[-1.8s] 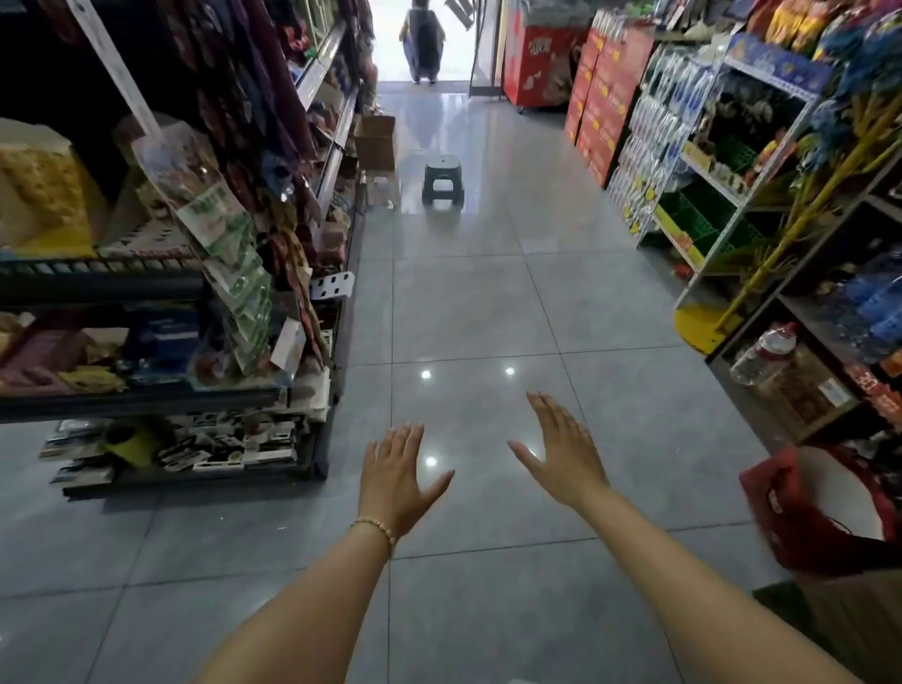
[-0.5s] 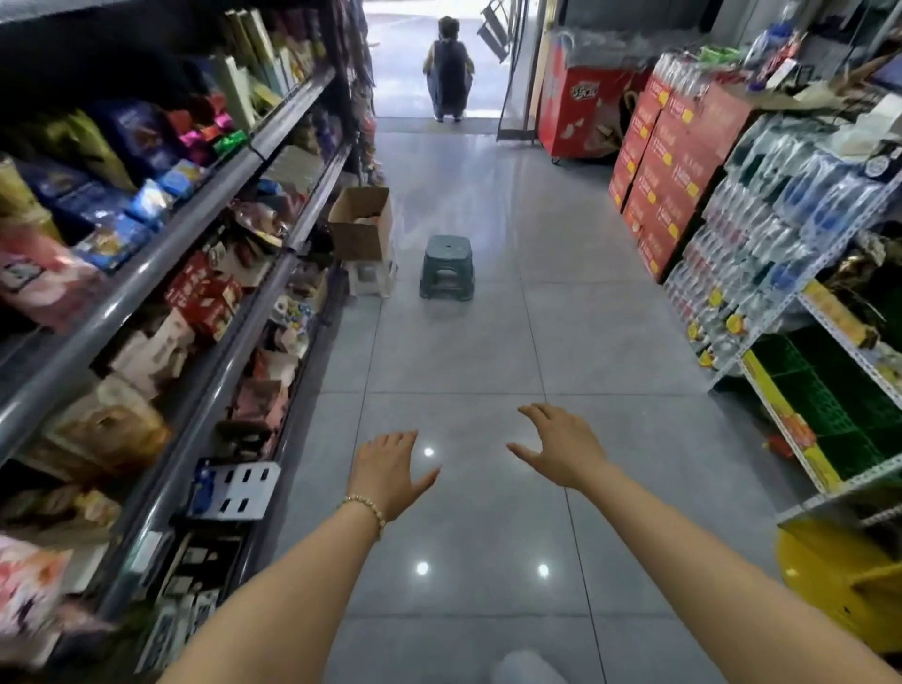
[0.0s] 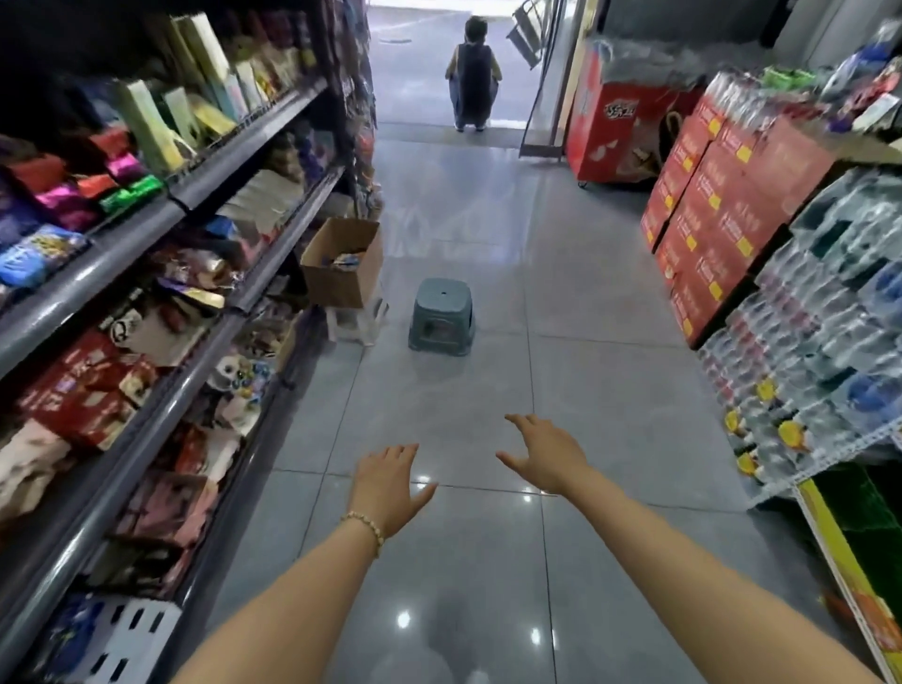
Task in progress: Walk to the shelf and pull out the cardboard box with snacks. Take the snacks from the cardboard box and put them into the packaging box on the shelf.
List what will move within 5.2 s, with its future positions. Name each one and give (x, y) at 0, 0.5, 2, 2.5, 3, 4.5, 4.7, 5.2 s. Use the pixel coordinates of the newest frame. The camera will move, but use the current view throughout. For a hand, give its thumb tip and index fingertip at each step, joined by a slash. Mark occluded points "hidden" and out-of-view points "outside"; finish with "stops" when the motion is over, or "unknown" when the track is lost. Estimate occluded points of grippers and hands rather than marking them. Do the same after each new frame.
orange snack packet: hidden hidden (362, 240) (362, 240) hidden (354, 254) (345, 238) (339, 208)
blue snack packet: hidden hidden (353, 265) (353, 265) (353, 265) (360, 252) (354, 239) (330, 209)
left hand: (438, 476)/(415, 435) (460, 284)/(442, 269) (330, 160)/(307, 163) (320, 178)/(310, 203) (325, 212)/(314, 233) (348, 244)/(337, 246) (345, 229)/(339, 232) (345, 207)/(336, 207)
right hand: (496, 449)/(506, 412) (506, 269)/(509, 252) (343, 144)/(331, 139) (333, 179)/(319, 181) (333, 243)/(324, 250) (347, 245)/(343, 247) (339, 227)/(335, 229) (337, 202)/(325, 192)

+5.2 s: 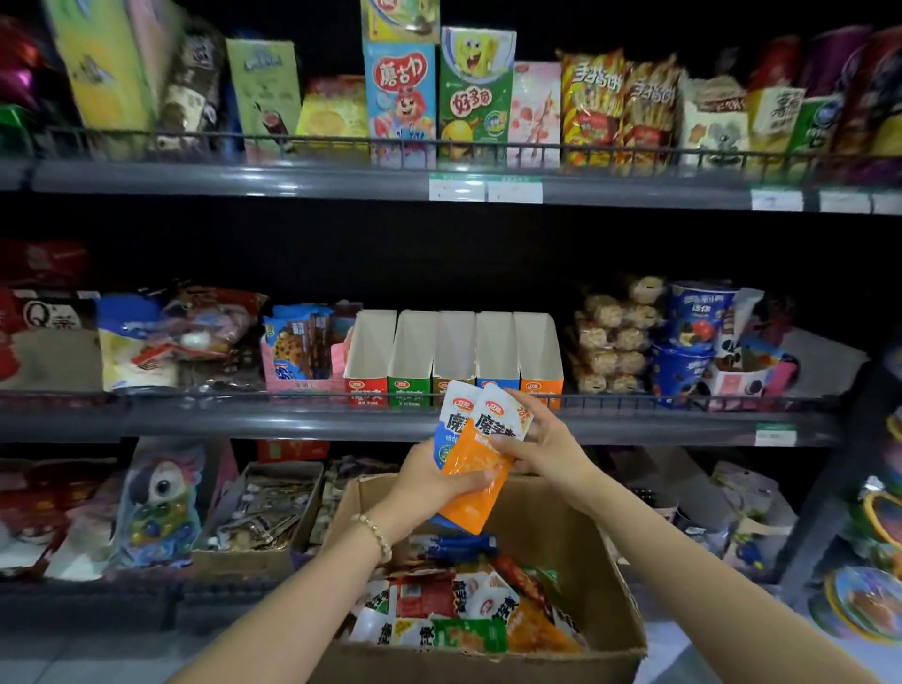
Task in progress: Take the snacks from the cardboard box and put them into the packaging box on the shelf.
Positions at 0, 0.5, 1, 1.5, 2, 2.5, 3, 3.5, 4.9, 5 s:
orange snack packet: (483, 458) (530, 370) (557, 295) (532, 335) stops
blue snack packet: (451, 434) (435, 385) (468, 323) (466, 341) (468, 343) (497, 312) (493, 343) (493, 341) (495, 331) (495, 331)
left hand: (496, 473)/(479, 447) (444, 371)/(448, 377) (477, 311)/(478, 317) (478, 320)/(478, 320) (476, 321)/(478, 326) (490, 309)/(485, 313) (495, 356)/(479, 315) (493, 355)/(478, 316) (442, 591)/(441, 581) (447, 585)/(443, 577)
right hand: (491, 439)/(498, 394) (545, 365)/(558, 329) (567, 289)/(575, 262) (534, 312)/(532, 308) (528, 312)/(530, 304) (509, 288)/(507, 263) (498, 313)/(489, 299) (503, 311)/(498, 294) (480, 595)/(485, 580) (477, 595)/(486, 587)

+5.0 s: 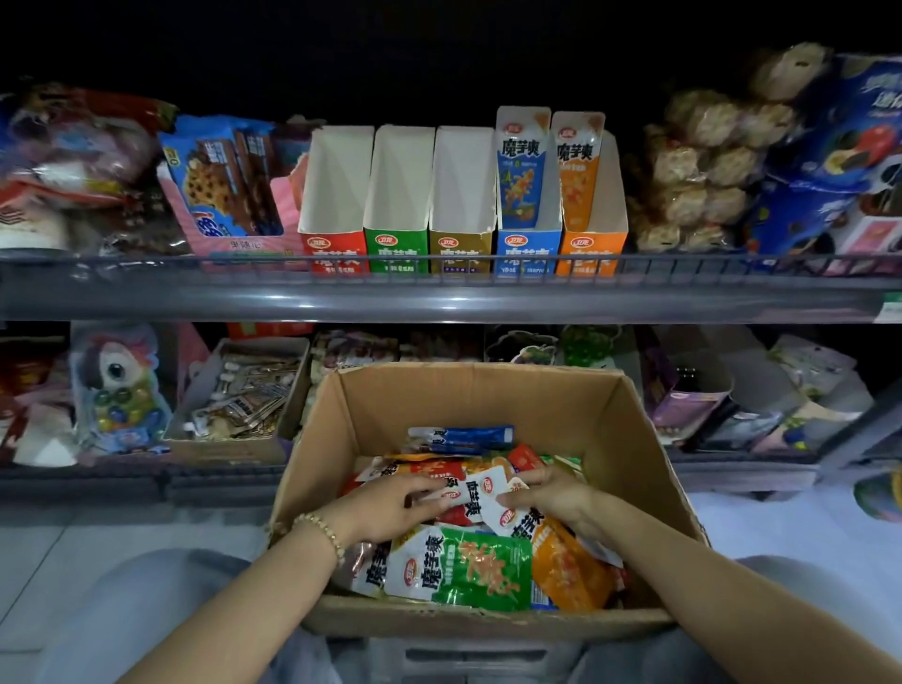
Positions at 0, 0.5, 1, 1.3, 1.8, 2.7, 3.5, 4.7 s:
orange snack packet: (554, 553) (523, 463) (515, 437) (547, 397) (645, 171) (572, 178) (577, 170) (577, 170)
red snack packet: (451, 495) (484, 450) (475, 398) (508, 351) (520, 203) (503, 182) (390, 161) (355, 168)
left hand: (454, 502)/(449, 480) (537, 464)/(528, 420) (525, 423)/(511, 394) (560, 372)/(546, 343) (535, 162)/(533, 182) (514, 139)/(501, 162) (375, 125)/(376, 136) (341, 236)/(340, 234)
right hand: (491, 502)/(500, 486) (523, 395)/(501, 405) (530, 402)/(536, 358) (572, 363)/(573, 316) (687, 138)/(706, 96) (591, 131)/(584, 116) (410, 111)/(393, 54) (358, 120)/(359, 111)

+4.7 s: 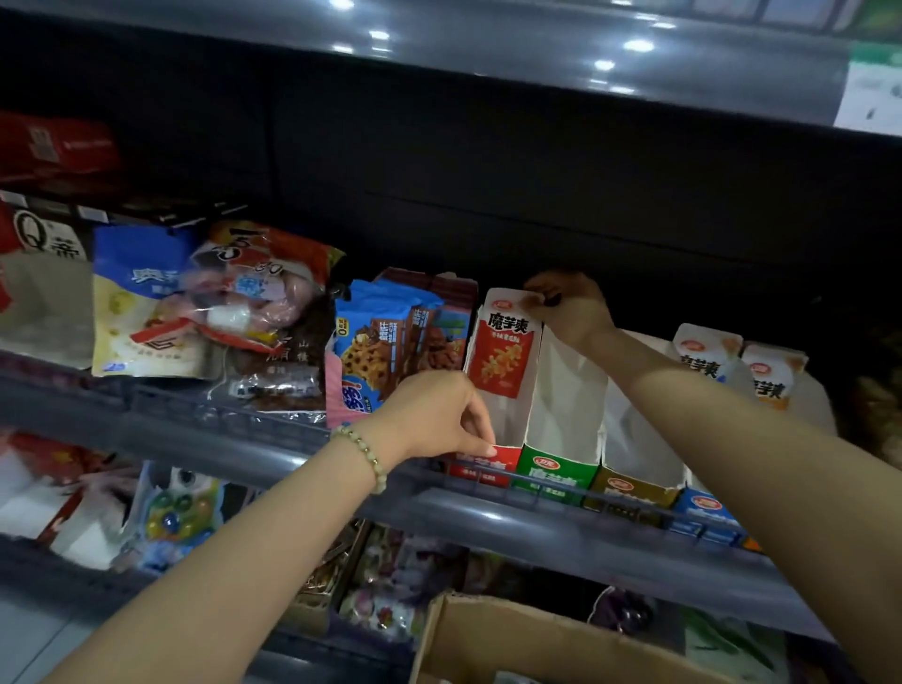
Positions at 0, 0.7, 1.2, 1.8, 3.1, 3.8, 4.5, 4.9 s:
bunch of blue snack packets: outside outside outside outside (665, 666) (709, 629) (737, 609) (833, 488)
left hand: (498, 449)/(495, 443) (548, 619)/(544, 582) outside outside outside/(673, 671) (763, 625)/(742, 595) (805, 643)/(761, 596) (882, 581)/(860, 527)
right hand: (523, 302)/(523, 290) (643, 597)/(629, 529) outside outside outside/(661, 666) (736, 663)/(701, 619) (788, 557)/(797, 475) (896, 450)/(851, 366)

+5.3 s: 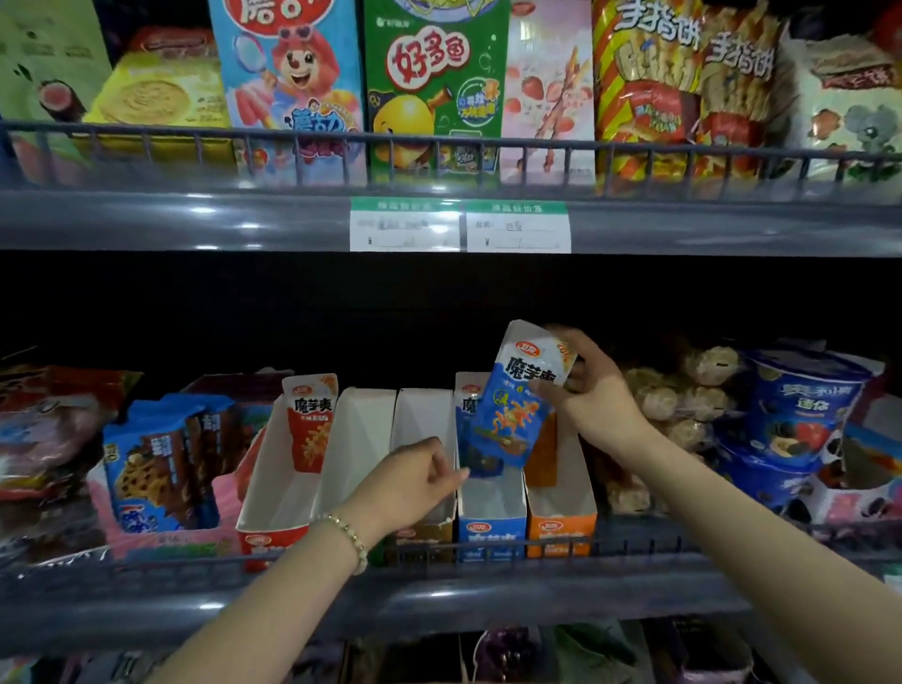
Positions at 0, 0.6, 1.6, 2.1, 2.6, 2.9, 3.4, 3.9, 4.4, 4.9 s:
bunch of blue snack packets: (516, 395) (482, 430) stops
left hand: (471, 469)/(452, 477) (473, 486)/(453, 491) (450, 569)/(440, 515) outside outside outside outside outside outside outside/(375, 671)
right hand: (533, 385)/(541, 340) (484, 412)/(471, 368) (468, 552)/(457, 486) outside outside outside outside outside outside outside

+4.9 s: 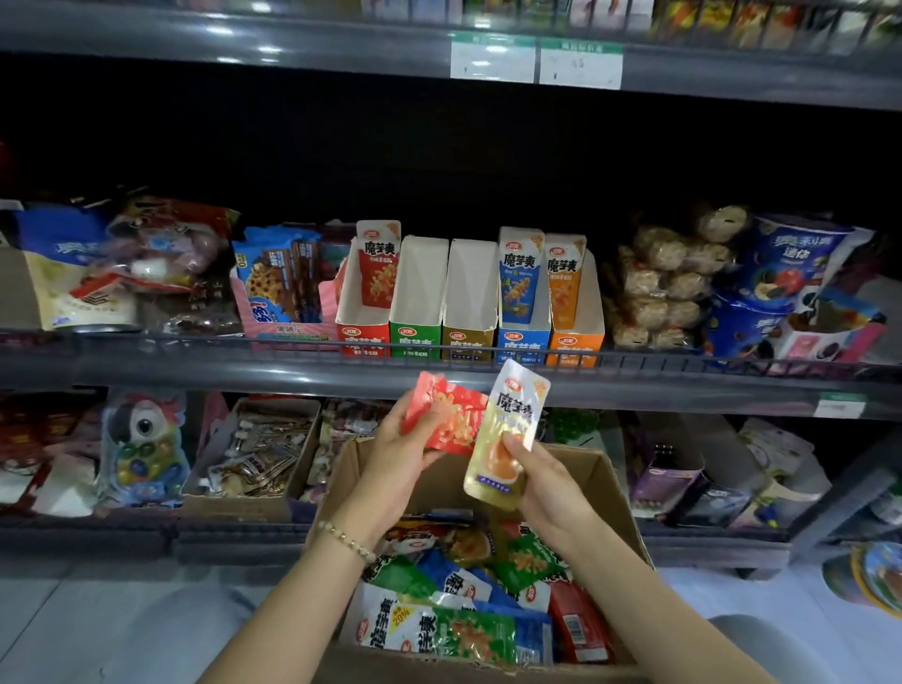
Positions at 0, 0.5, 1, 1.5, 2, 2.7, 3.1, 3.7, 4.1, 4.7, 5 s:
gold snack packet: (506, 434) (523, 363) (468, 326) (467, 273) (475, 247) (470, 263) stops
red snack packet: (451, 415) (451, 363) (425, 309) (432, 252) (408, 252) (417, 256) (432, 224) (380, 263) stops
left hand: (451, 408)/(448, 387) (457, 383)/(462, 379) (456, 358)/(452, 334) (446, 292)/(442, 284) (418, 258)/(414, 258) (423, 265)/(423, 267) (399, 267)/(397, 242) (371, 319)/(358, 328) (369, 321)/(367, 315) (409, 394)/(405, 364) (441, 492)/(438, 473)
right hand: (501, 441)/(489, 433) (516, 364)/(515, 346) (461, 329)/(481, 304) (489, 255)/(487, 221) (485, 218)/(484, 200) (472, 219)/(471, 204) (450, 205)/(456, 173) (381, 236)/(377, 215) (383, 242)/(386, 214) (440, 358)/(435, 318) (473, 478)/(472, 446)

